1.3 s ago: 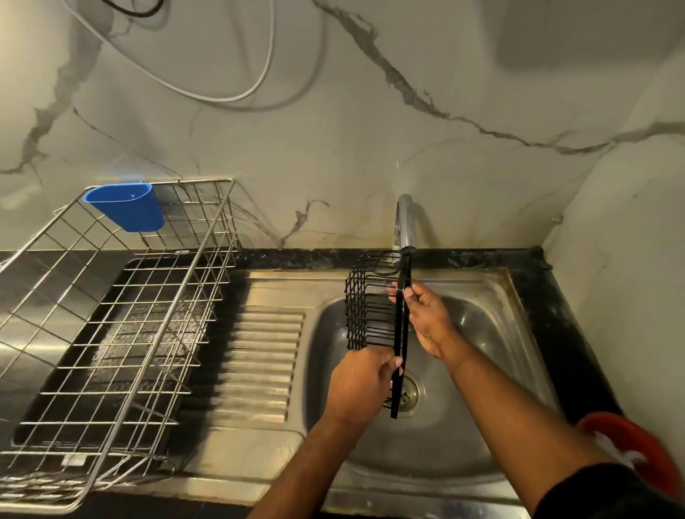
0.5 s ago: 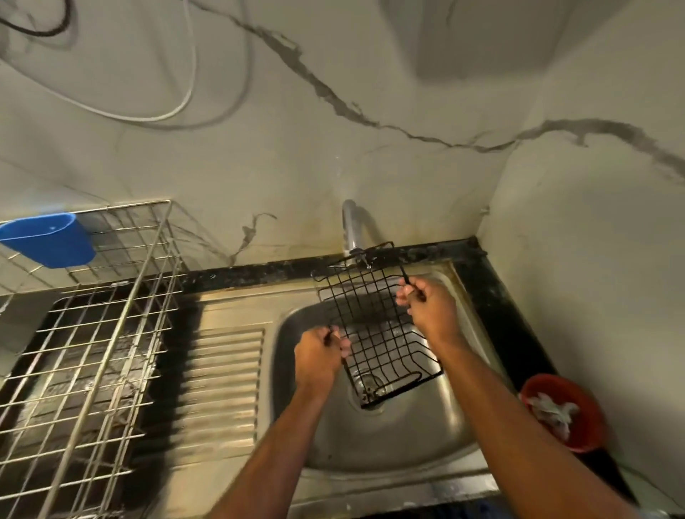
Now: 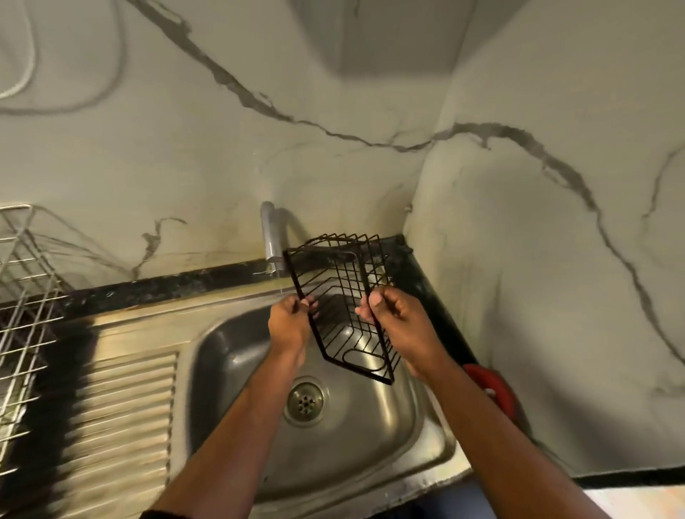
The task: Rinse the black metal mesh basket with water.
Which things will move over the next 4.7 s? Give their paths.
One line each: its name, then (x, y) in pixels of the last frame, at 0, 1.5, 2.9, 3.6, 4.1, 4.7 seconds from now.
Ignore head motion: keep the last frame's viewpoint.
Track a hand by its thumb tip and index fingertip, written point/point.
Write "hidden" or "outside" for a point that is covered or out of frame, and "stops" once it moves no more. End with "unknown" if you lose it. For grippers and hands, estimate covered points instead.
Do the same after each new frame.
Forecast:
black wire mesh basket: (345, 305) (290, 363) (311, 370) (322, 364) (302, 363) (282, 318)
left hand: (306, 302)/(313, 299) (234, 352)/(237, 368) (248, 362)/(255, 370) (260, 350)/(268, 357) (257, 367)/(256, 361) (248, 368)/(237, 362)
right hand: (373, 293)/(362, 305) (323, 314)/(316, 306) (340, 318)/(341, 301) (363, 320)/(363, 299) (352, 331)/(347, 309) (330, 334)/(333, 296)

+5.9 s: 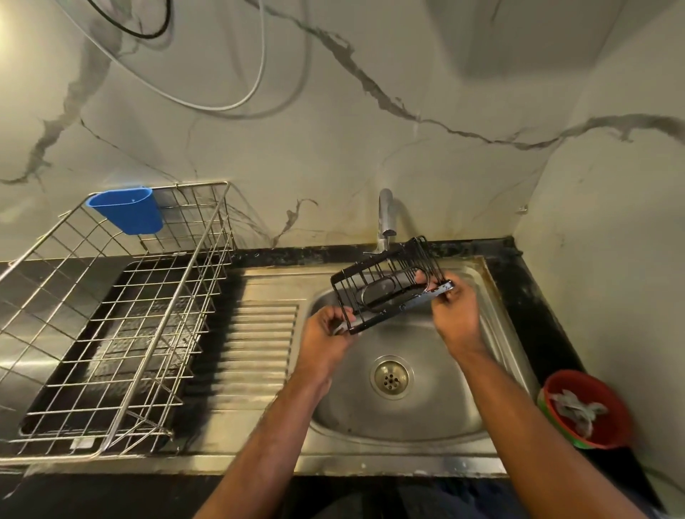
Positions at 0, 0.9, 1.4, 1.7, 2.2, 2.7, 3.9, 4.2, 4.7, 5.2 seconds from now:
black wire mesh basket: (390, 286) (414, 288) (406, 286) (385, 277) (371, 336) (391, 332) (401, 320) (394, 323) (373, 306) (358, 291)
left hand: (360, 335)/(356, 315) (394, 333)/(384, 300) (376, 329)/(373, 287) (366, 315)/(363, 301) (347, 315)/(343, 312) (362, 302)/(359, 302) (351, 285)/(374, 310) (355, 296)/(354, 298) (374, 297)/(344, 279) (394, 304)/(341, 274)
right hand: (431, 297)/(421, 278) (464, 302)/(458, 287) (453, 302)/(447, 288) (441, 293)/(432, 276) (407, 307)/(417, 287) (426, 301)/(434, 277) (453, 286)/(436, 302) (440, 302)/(425, 295) (404, 296)/(422, 286) (412, 295)/(399, 313)

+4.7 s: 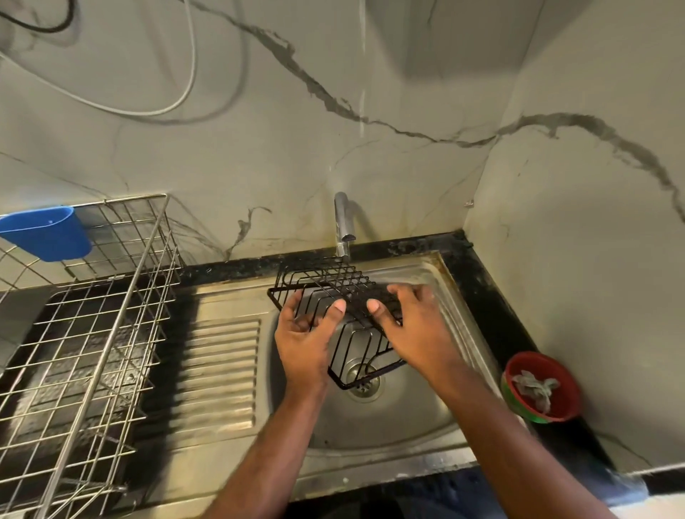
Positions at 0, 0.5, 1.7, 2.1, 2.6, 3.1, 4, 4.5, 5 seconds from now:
black wire mesh basket: (340, 316) (323, 301) (363, 314) (320, 318) (351, 326) (330, 325) (366, 315) (357, 310) (352, 315)
left hand: (340, 306)/(307, 290) (361, 313)/(303, 286) (309, 298)/(294, 295) (259, 299)/(254, 307) (282, 313)/(292, 323) (266, 320)/(277, 326) (316, 290)/(325, 303) (308, 293)/(315, 305) (300, 303)/(306, 313)
right hand: (370, 303)/(387, 289) (378, 300)/(367, 319) (415, 281)/(417, 311) (364, 273)/(369, 286) (395, 279)/(396, 286) (375, 278)/(387, 275) (334, 267)/(330, 273) (337, 249)/(333, 250) (324, 248)/(324, 261)

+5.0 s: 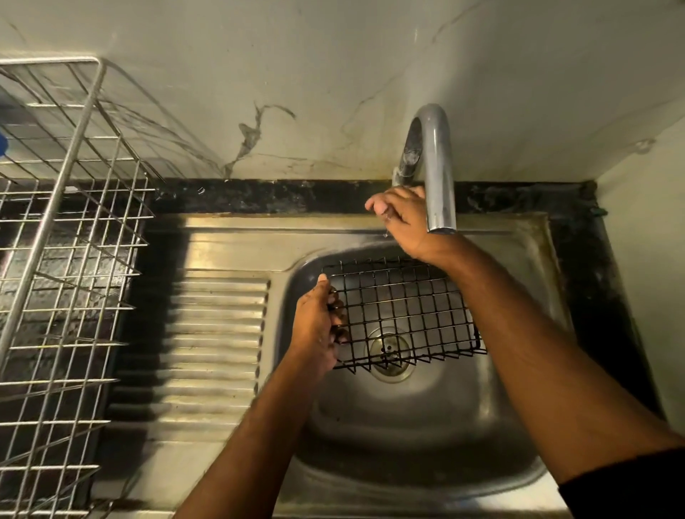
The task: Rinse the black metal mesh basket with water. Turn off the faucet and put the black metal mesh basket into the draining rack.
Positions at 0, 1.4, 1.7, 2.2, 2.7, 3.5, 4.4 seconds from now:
black wire mesh basket: (402, 316) (468, 412) (475, 433) (275, 463) outside outside outside
left hand: (327, 278)/(335, 301) (393, 423)/(363, 376) (383, 425)/(375, 408) (64, 447)/(5, 495) unknown
right hand: (377, 200)/(372, 213) (595, 377)/(561, 366) (615, 381)/(565, 372) (531, 403)/(493, 397) unknown

